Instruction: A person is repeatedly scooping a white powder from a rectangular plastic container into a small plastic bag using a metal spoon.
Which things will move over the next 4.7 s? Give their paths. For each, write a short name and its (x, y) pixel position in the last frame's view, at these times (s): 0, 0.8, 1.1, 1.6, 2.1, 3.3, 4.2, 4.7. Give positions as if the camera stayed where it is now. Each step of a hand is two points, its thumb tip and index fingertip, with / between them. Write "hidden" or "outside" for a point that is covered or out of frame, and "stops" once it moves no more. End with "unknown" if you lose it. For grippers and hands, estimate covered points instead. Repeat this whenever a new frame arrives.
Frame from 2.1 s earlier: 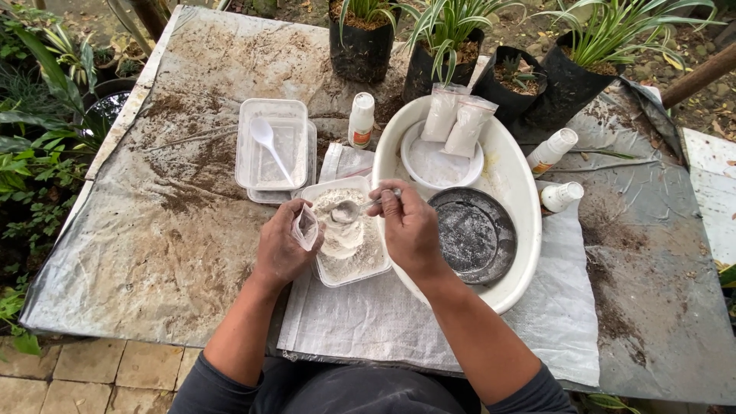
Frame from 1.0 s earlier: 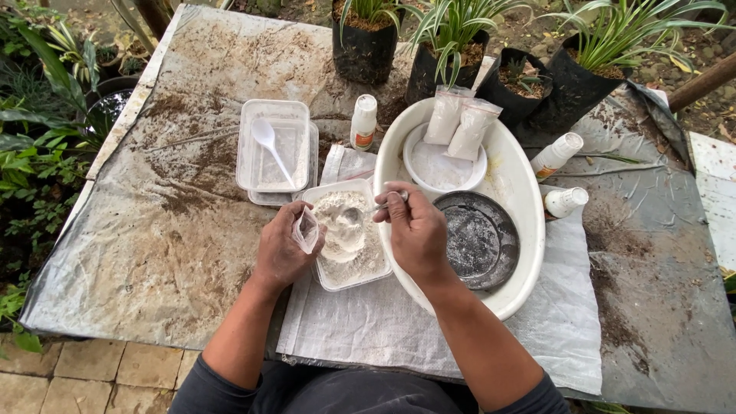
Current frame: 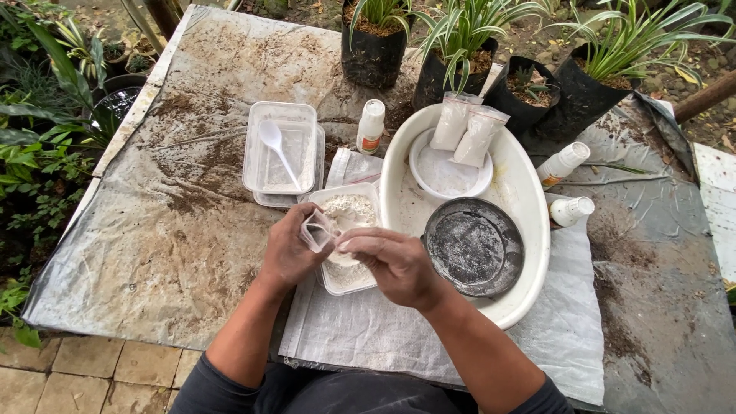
small clear zip bag: (316, 231) (298, 221) (299, 221) (302, 223) (316, 231) (320, 232) (301, 229) (297, 225)
metal spoon: (335, 235) (359, 209) (364, 211) (368, 212) (379, 214) (371, 222) (361, 202) (345, 215)
left hand: (331, 244)/(320, 214) (323, 224)/(303, 208) (324, 225)/(306, 207) (328, 227)/(309, 207) (335, 232)/(314, 209) (334, 243)/(319, 210) (326, 226)/(303, 210) (317, 224)/(302, 208)
right hand: (350, 249)/(338, 250) (375, 212)/(363, 211) (383, 208)/(371, 209) (385, 208)/(375, 207) (398, 206)/(387, 206) (406, 213)/(392, 209) (376, 220)/(365, 215) (363, 237)/(347, 234)

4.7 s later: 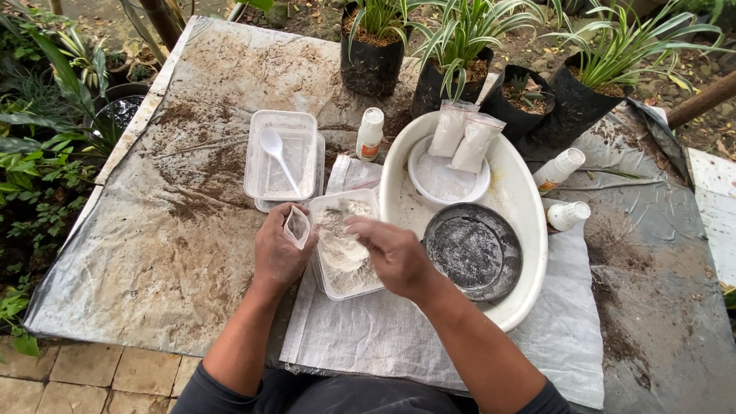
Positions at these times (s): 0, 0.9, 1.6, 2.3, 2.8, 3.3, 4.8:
metal spoon: (344, 217) (368, 212) (367, 211) (365, 208) (369, 200) (371, 209) (383, 205)
right hand: (361, 238)/(346, 236) (376, 217)/(371, 219) (376, 219)/(369, 221) (375, 214)/(368, 217) (381, 208)/(373, 208) (384, 210)/(375, 211) (406, 199)/(395, 201)

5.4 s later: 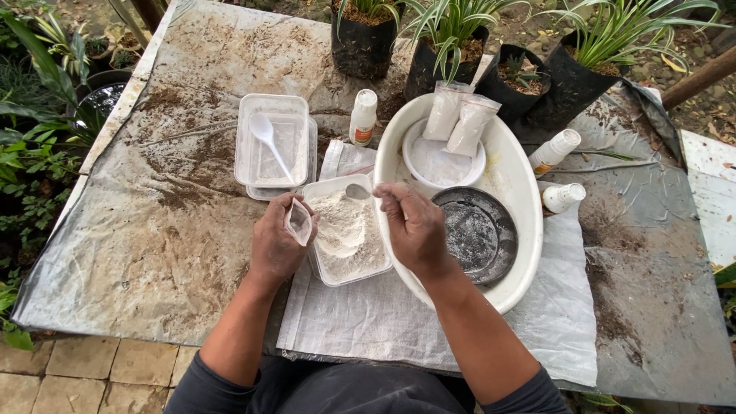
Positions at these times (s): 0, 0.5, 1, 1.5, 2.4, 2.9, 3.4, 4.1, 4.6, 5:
metal spoon: (370, 193) (340, 212) (365, 197) (351, 204) (367, 212) (367, 224) (354, 242) (363, 231) stops
right hand: (384, 193)/(375, 190) (351, 221)/(342, 221) (371, 201)/(364, 199) (365, 214)/(354, 210) (366, 218)/(359, 206) (361, 225)/(354, 215) (345, 245)/(336, 237) (361, 225)/(352, 223) (371, 217)/(361, 214) (366, 218)/(359, 214)

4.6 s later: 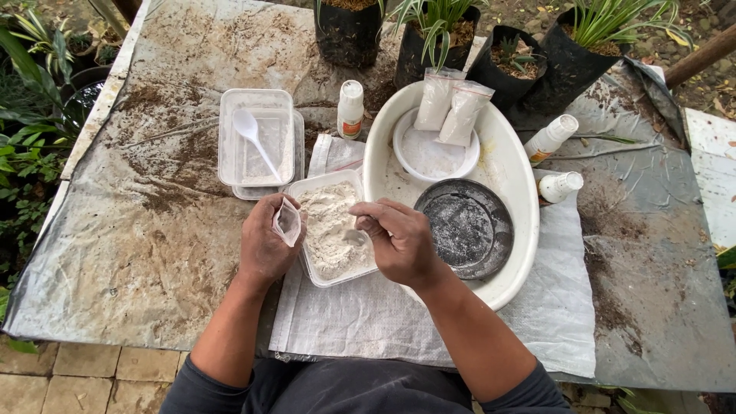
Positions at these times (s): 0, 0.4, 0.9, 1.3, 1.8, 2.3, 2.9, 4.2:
small clear zip bag: (287, 222) (287, 223) (287, 224) (287, 224) (277, 221) (291, 231) (293, 228) (301, 229)
metal spoon: (359, 230) (357, 232) (345, 211) (343, 206) (350, 207) (355, 202) (364, 201) (349, 205)
left hand: (302, 217)/(293, 205) (302, 216)/(294, 205) (301, 215)/(294, 204) (302, 217)/(293, 206) (292, 211)/(284, 203) (304, 222)/(297, 212) (313, 226)/(296, 210) (318, 228)/(300, 205)
right hand: (358, 217)/(348, 213) (354, 217)/(346, 213) (351, 211)/(343, 209) (353, 209)/(345, 206) (360, 208)/(352, 204) (363, 199)/(357, 198) (380, 190)/(373, 185) (363, 199)/(357, 197)

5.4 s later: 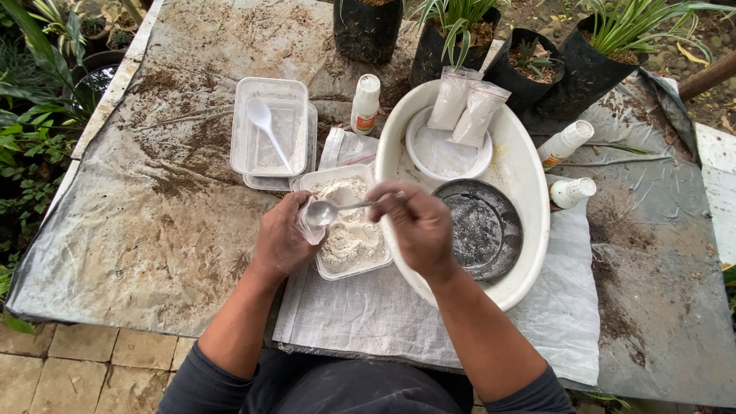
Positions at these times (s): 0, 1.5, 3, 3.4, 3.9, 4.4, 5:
metal spoon: (355, 206) (372, 195) (386, 191) (363, 204) (375, 193) (372, 192) (389, 189)
right hand: (383, 198)/(369, 198) (389, 181)/(382, 178) (418, 175)/(409, 169) (394, 193)/(385, 189) (417, 190)/(400, 187) (393, 183)/(380, 187) (427, 178)/(414, 172)

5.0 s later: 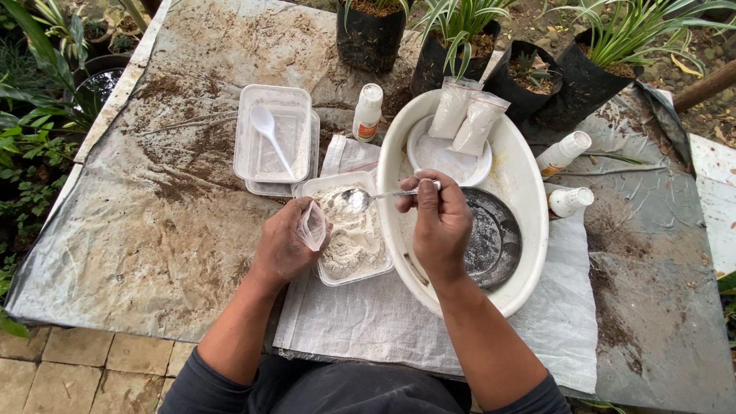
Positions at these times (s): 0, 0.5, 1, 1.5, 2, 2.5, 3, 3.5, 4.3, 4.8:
metal spoon: (389, 194) (335, 230) (371, 192) (371, 195) (369, 197) (373, 182) (366, 184) (365, 186) (342, 207) (365, 189)
right hand: (426, 184)/(414, 177) (348, 237)/(342, 233) (380, 182)/(373, 180) (385, 177)/(378, 176) (399, 183)/(386, 177) (410, 175)/(397, 170) (382, 173)/(373, 175) (381, 173)/(374, 172) (372, 202)/(357, 204) (376, 173)/(369, 176)

